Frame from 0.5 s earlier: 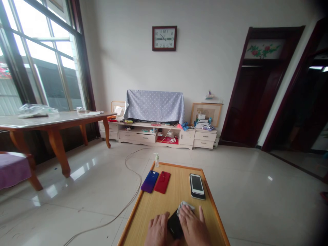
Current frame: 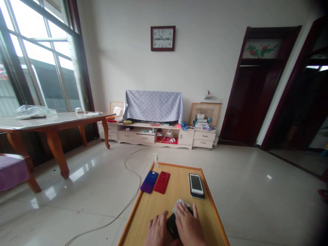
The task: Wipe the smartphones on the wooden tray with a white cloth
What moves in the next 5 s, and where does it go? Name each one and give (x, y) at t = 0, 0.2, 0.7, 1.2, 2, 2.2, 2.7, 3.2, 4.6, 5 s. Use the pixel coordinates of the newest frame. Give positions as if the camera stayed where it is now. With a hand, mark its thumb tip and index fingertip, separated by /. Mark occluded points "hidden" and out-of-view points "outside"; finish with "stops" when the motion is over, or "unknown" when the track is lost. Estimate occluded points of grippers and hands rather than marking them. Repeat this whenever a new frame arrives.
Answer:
white cloth: (180, 206) (175, 213) (180, 220) (182, 224) (189, 214) (180, 224) (173, 216) (186, 212) (185, 206) (184, 215)
left hand: (175, 243)/(168, 214) (167, 232)/(168, 213) (171, 240)/(169, 216) (174, 242)/(169, 217) (175, 244)/(169, 217) (171, 240)/(168, 216) (166, 231)/(165, 211) (172, 243)/(167, 212) (173, 244)/(168, 214) (174, 241)/(169, 215)
right hand: (175, 218)/(171, 209) (170, 229)/(166, 219) (176, 233)/(172, 222) (180, 238)/(174, 228) (185, 223)/(180, 219) (177, 236)/(171, 230) (169, 230)/(161, 224) (181, 225)/(177, 216) (181, 217)/(178, 207) (182, 227)/(177, 217)

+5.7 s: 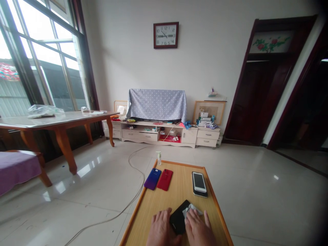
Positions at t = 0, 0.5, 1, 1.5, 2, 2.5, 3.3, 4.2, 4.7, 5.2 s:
black smartphone: (182, 217) (184, 216) (182, 214) (184, 215) (185, 215) (188, 217) (181, 214) (187, 186) (207, 191) (205, 193)
white cloth: (191, 212) (188, 211) (184, 205) (187, 214) (187, 219) (191, 225) (202, 236) (206, 237) (211, 219) (214, 217)
left hand: (177, 237)/(172, 211) (175, 234)/(172, 211) (176, 231)/(173, 209) (178, 232)/(174, 210) (179, 234)/(175, 213) (181, 236)/(178, 218) (171, 214)/(172, 220) (181, 184)/(181, 190) (198, 194)/(199, 196) (203, 199)/(199, 193)
right hand: (185, 224)/(182, 215) (181, 224)/(179, 215) (180, 214)/(177, 207) (184, 228)/(181, 215) (187, 235)/(182, 219) (193, 237)/(184, 227) (205, 236)/(202, 238) (209, 235)/(208, 239) (211, 196)/(207, 205) (209, 195)/(208, 201)

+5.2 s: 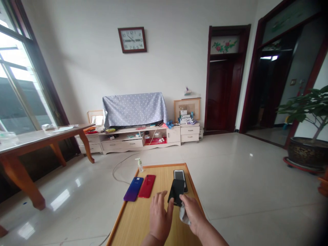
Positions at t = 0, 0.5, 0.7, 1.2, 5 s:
black smartphone: (176, 192) (179, 183) (180, 179) (180, 178) (177, 181)
white cloth: (184, 215) (188, 201) (187, 203) (188, 200) hidden
left hand: (172, 200)/(169, 194) (176, 187)/(174, 189) (177, 182)/(175, 185) (177, 180)/(176, 181) unknown
right hand: (179, 194)/(179, 200) (184, 184)/(184, 192) (184, 185)/(184, 192) (185, 184)/(184, 189) unknown

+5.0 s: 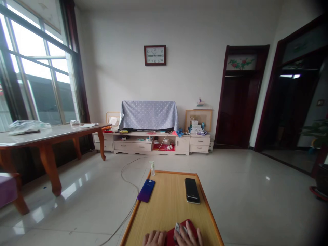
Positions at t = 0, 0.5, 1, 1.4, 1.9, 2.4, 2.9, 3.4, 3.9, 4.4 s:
red smartphone: hidden hidden (182, 235) (176, 240) (181, 236) (179, 237) (179, 236) (181, 233) (182, 232) (177, 236)
white cloth: hidden hidden (172, 234) (183, 223) (168, 237) (165, 237) (165, 236) (166, 229) (167, 237) (185, 221)

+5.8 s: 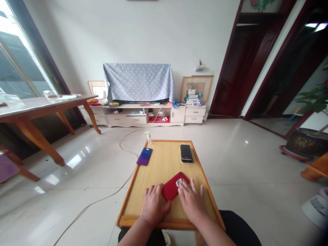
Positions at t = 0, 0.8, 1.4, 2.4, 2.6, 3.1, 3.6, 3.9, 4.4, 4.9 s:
white cloth: (180, 183) (167, 193) (164, 188) (180, 174) (163, 185) (165, 189) (167, 191) (182, 180) (179, 184) (174, 183)
right hand: (179, 190)/(177, 182) (168, 198)/(163, 190) (164, 196)/(158, 190) (178, 181)/(178, 175) (165, 190)/(160, 185) (166, 196)/(163, 187) (166, 199)/(164, 191) (181, 190)/(182, 182) (176, 196)/(176, 187) (172, 193)/(171, 184)

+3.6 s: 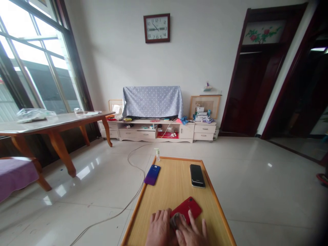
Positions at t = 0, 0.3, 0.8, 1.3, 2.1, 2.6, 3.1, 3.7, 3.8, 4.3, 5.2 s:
white cloth: (177, 220) (194, 208) (191, 213) (185, 210) (188, 200) (182, 199) (188, 203) (182, 211) (192, 200) (191, 196) (197, 205)
left hand: (175, 230)/(172, 214) (177, 233)/(174, 217) (177, 233)/(174, 216) (176, 233)/(174, 217) (177, 234)/(173, 215) (176, 233)/(173, 213) (178, 236)/(174, 219) (178, 231)/(175, 219) (179, 233)/(175, 218) (179, 233)/(176, 220) (180, 239)/(175, 224)
right hand: (176, 229)/(174, 219) (193, 221)/(194, 210) (188, 228)/(188, 216) (183, 222)/(182, 212) (188, 209)/(187, 200) (182, 207)/(179, 200) (195, 203)/(190, 201) (183, 225)/(177, 214) (188, 213)/(186, 201) (187, 207)/(186, 198) (195, 219)/(191, 207)

